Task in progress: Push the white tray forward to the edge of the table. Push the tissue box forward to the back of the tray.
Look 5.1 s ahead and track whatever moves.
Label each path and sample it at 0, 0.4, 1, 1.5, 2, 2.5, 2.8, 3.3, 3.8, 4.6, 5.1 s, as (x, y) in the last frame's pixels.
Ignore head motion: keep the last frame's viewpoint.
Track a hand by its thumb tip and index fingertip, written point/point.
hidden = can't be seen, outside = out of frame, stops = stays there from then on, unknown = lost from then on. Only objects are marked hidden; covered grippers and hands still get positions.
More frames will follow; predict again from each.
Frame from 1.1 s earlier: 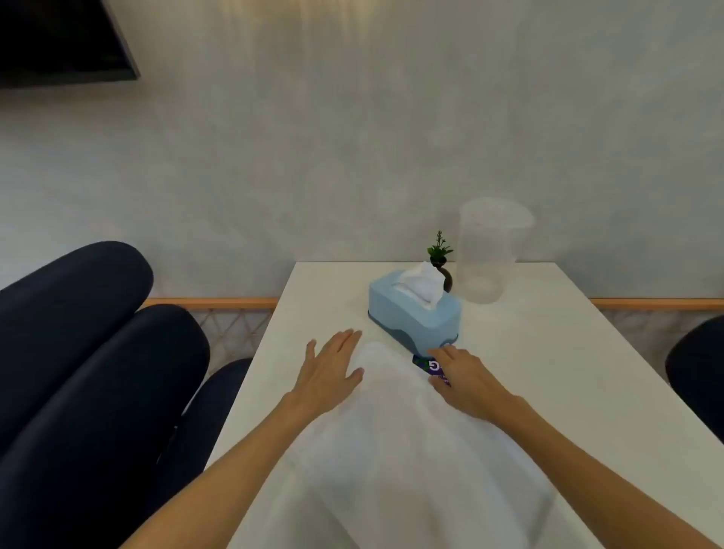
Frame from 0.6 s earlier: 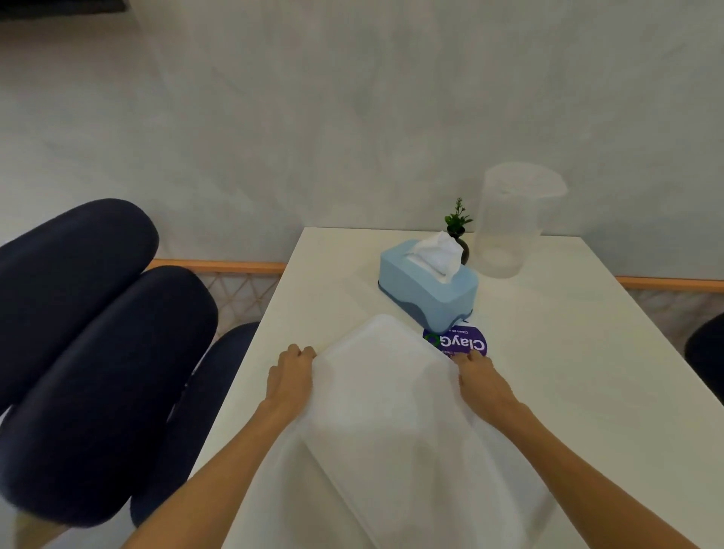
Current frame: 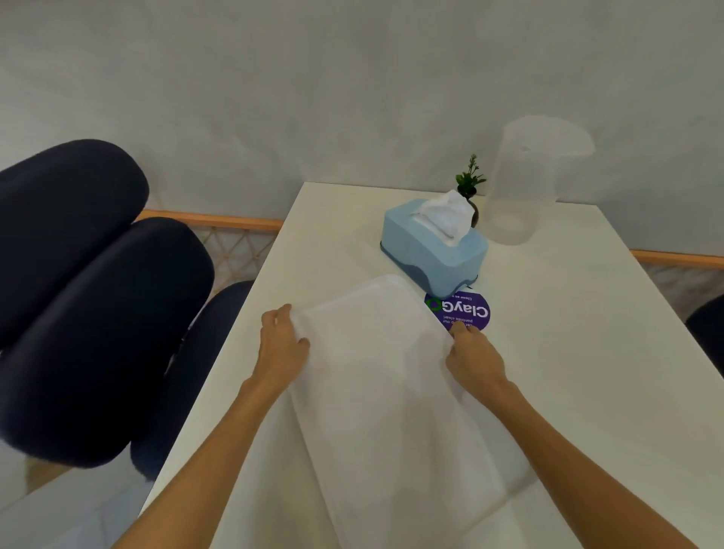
white rectangular tray: (394, 408) (377, 389) (325, 351) (325, 347) (327, 346) (323, 351) stops
light blue tissue box: (434, 243) (434, 243) (434, 243) (434, 243) (434, 243) (434, 243) (434, 243) (441, 236) (423, 169) (345, 182) (345, 179)
left hand: (303, 342)/(287, 307) (282, 381)/(281, 366) (241, 311)/(255, 305) (246, 300)/(258, 296) (246, 300)/(256, 291) (319, 244)/(312, 226) (384, 195)/(371, 195) (402, 198)/(403, 212) (371, 147)/(377, 158) (308, 169)/(311, 181) (309, 162)/(309, 176)
right hand: (456, 353)/(456, 334) (445, 345)/(450, 325) (398, 332)/(407, 327) (393, 325)/(402, 322) (392, 325)/(399, 321) (454, 298)/(456, 300) (474, 262)/(488, 265) (465, 243)/(474, 248) (446, 177)/(478, 160) (369, 170)/(378, 172) (371, 167)/(380, 170)

